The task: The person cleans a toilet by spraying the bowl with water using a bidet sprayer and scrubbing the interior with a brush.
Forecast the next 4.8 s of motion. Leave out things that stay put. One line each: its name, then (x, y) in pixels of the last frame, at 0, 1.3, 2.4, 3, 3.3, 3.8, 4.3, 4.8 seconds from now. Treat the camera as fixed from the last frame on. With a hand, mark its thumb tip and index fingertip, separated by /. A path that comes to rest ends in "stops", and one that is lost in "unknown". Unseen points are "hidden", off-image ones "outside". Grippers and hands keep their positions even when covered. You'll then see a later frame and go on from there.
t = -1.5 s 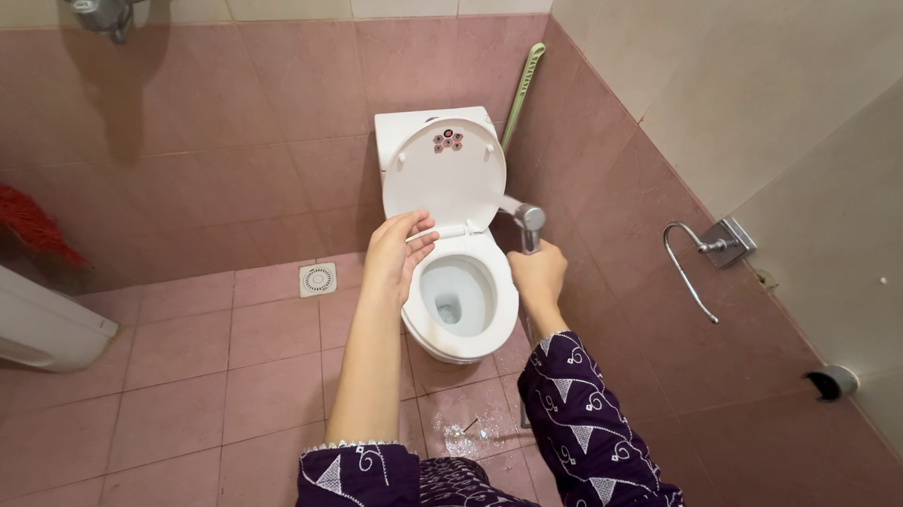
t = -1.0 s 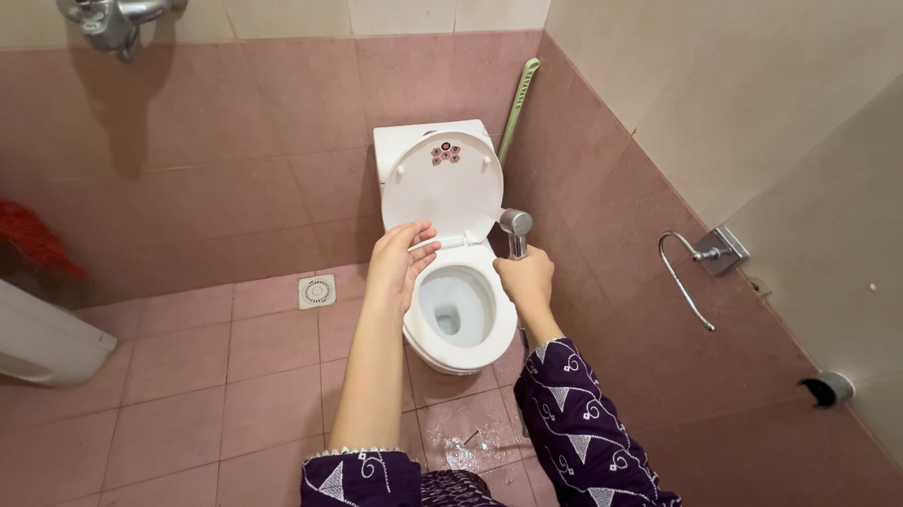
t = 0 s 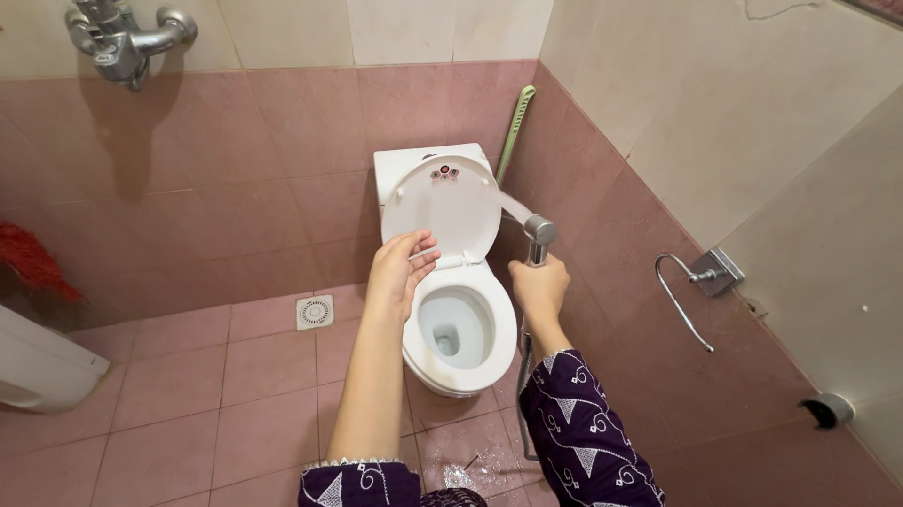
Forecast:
chrome handheld bidet sprayer with hose: (539, 242) (534, 232) (540, 226) (544, 224) (532, 231) (543, 229) (538, 240) (536, 248)
left hand: (417, 234)/(427, 235) (405, 220)/(416, 220) (402, 213)/(415, 213) (394, 211)/(407, 210) (382, 201)/(394, 195) (384, 209)/(398, 208) (390, 210)/(402, 207) (390, 220)/(403, 217)
right hand: (516, 265)/(526, 275) (509, 255)/(519, 265) (513, 248)/(523, 258) (516, 246)/(525, 253) (506, 253)/(514, 262) (515, 252)/(523, 261) (517, 265)/(527, 275) (513, 268)/(518, 280)

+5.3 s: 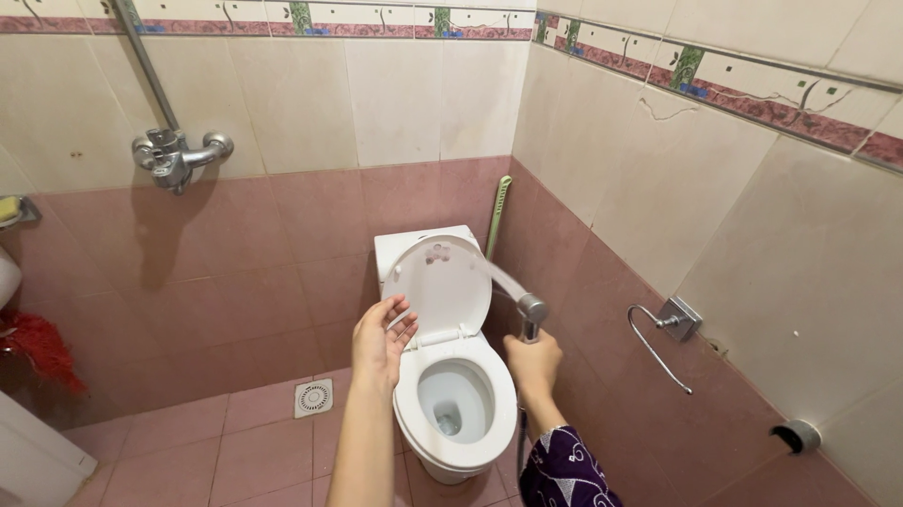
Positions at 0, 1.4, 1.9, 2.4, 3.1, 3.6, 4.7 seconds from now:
chrome handheld bidet sprayer with hose: (532, 318) (515, 335) (511, 342) (513, 341) (519, 346) (515, 354) (521, 387)
left hand: (389, 301)/(399, 299) (395, 301)/(410, 299) (397, 298)/(412, 296) (399, 301)/(413, 299) (398, 305)/(413, 302) (402, 312)/(415, 308) (428, 352)/(439, 352)
right hand: (510, 338)/(517, 350) (497, 361)/(507, 369) (498, 370)/(504, 377) (501, 370)/(506, 376) (508, 376)/(514, 382) (507, 387)/(512, 390) (512, 413)/(515, 413)

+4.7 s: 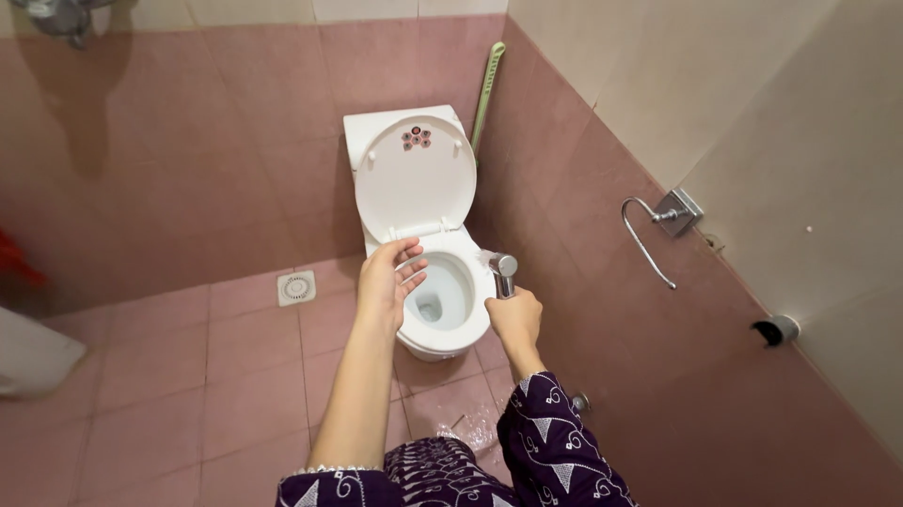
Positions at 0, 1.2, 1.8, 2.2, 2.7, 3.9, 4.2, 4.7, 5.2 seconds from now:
chrome handheld bidet sprayer with hose: (504, 276) (503, 286) (499, 287) (490, 282) (496, 277) (498, 266) (508, 260) (514, 248) (512, 228)
left hand: (402, 241)/(415, 240) (397, 254)/(410, 254) (390, 252)/(400, 252) (388, 252)/(400, 253) (388, 252)/(401, 252) (385, 243)/(398, 241) (388, 241)/(401, 240) (378, 230)/(393, 229) (363, 213)/(379, 211)
right hand: (493, 301)/(496, 301) (499, 307)/(500, 309) (490, 303)/(499, 311) (486, 310)/(489, 312) (489, 305)/(493, 304) (488, 284)/(493, 289) (497, 275)/(501, 287) (501, 263)/(503, 276) (496, 243)/(502, 258)

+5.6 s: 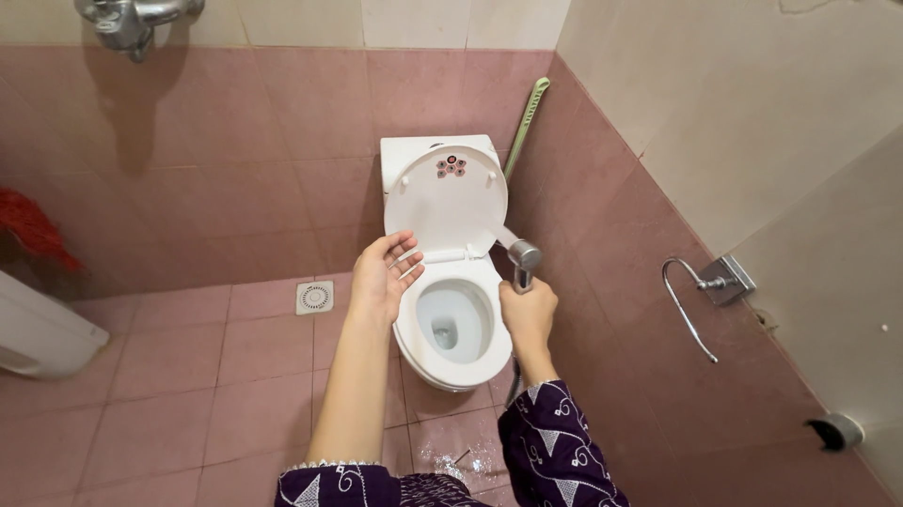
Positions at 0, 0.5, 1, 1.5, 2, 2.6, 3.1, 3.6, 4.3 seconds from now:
chrome handheld bidet sprayer with hose: (523, 266) (541, 268) (541, 276) (583, 288) (709, 379) (695, 374) (738, 362) (743, 353) (783, 341)
left hand: (391, 237)/(409, 235) (390, 238)/(406, 236) (397, 242)/(413, 240) (409, 249)/(424, 246) (488, 272)/(502, 274) (506, 277)/(520, 277) (500, 275)/(513, 275) (494, 274)/(506, 274) (434, 264)/(449, 262)
right hand: (506, 282)/(512, 297) (518, 282)/(523, 299) (517, 289)/(522, 308) (553, 293)/(557, 307) (672, 377)/(672, 392) (660, 380)/(664, 391) (695, 352)/(692, 366) (693, 349)/(693, 365) (734, 349)/(730, 361)

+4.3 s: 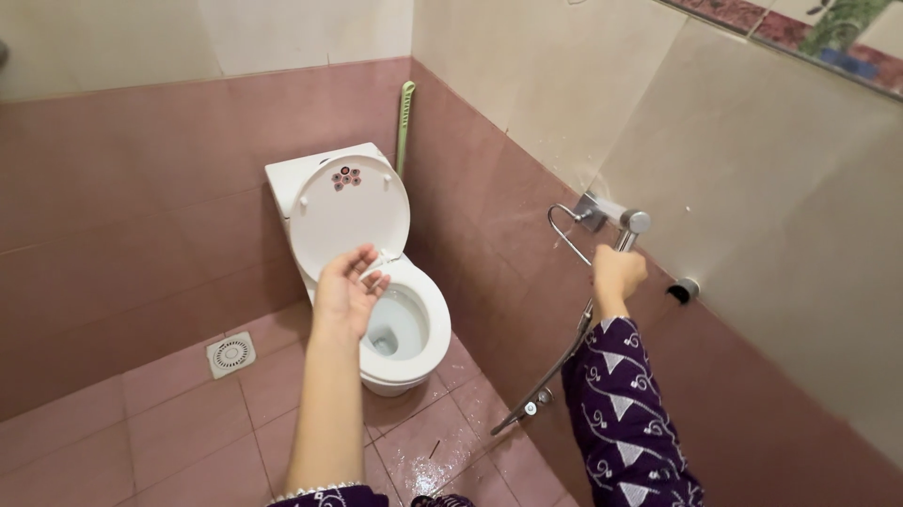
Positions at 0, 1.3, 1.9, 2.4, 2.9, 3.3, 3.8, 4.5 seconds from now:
chrome handheld bidet sprayer with hose: (631, 231) (623, 221) (659, 276) (687, 315) (714, 292) (688, 274) (609, 244) (517, 232)
left hand: (356, 251)/(369, 247) (426, 248)/(438, 243) (474, 254)/(486, 250) (512, 253)/(527, 249) (546, 254)/(562, 253) (540, 250)/(554, 249) (479, 252)/(493, 248) (407, 249)/(416, 243)
right hand: (604, 249)/(605, 260) (603, 245)/(607, 257) (628, 278)/(638, 286) (650, 319)/(670, 315) (669, 305)/(667, 312) (642, 283)/(650, 292) (572, 263)/(578, 273) (492, 252)/(500, 265)

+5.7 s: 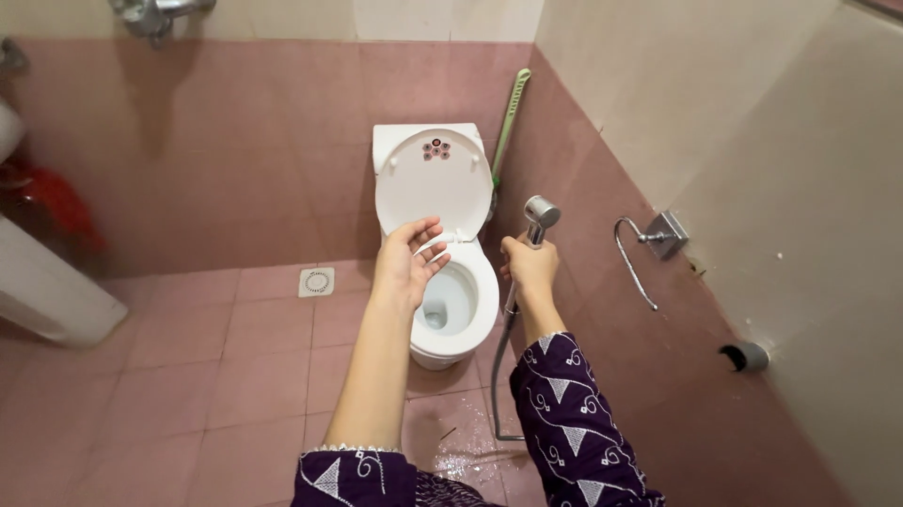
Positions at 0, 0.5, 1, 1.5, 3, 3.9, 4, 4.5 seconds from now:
chrome handheld bidet sprayer with hose: (539, 223) (505, 203) (477, 185) (443, 175) (484, 183) (506, 191) (515, 193) (522, 213)
left hand: (418, 223)/(432, 221) (403, 209)/(421, 206) (367, 179)/(386, 178) (328, 170)/(347, 169) (345, 164)/(364, 165) (386, 172)/(405, 171) (389, 180)/(407, 178) (396, 208)/(413, 204)
right hand: (506, 242)/(509, 251) (477, 224)/(482, 233) (451, 205)/(455, 214) (419, 195)/(421, 204) (457, 199)/(458, 208) (486, 208)/(491, 222) (493, 210)/(498, 223) (501, 233)/(506, 245)

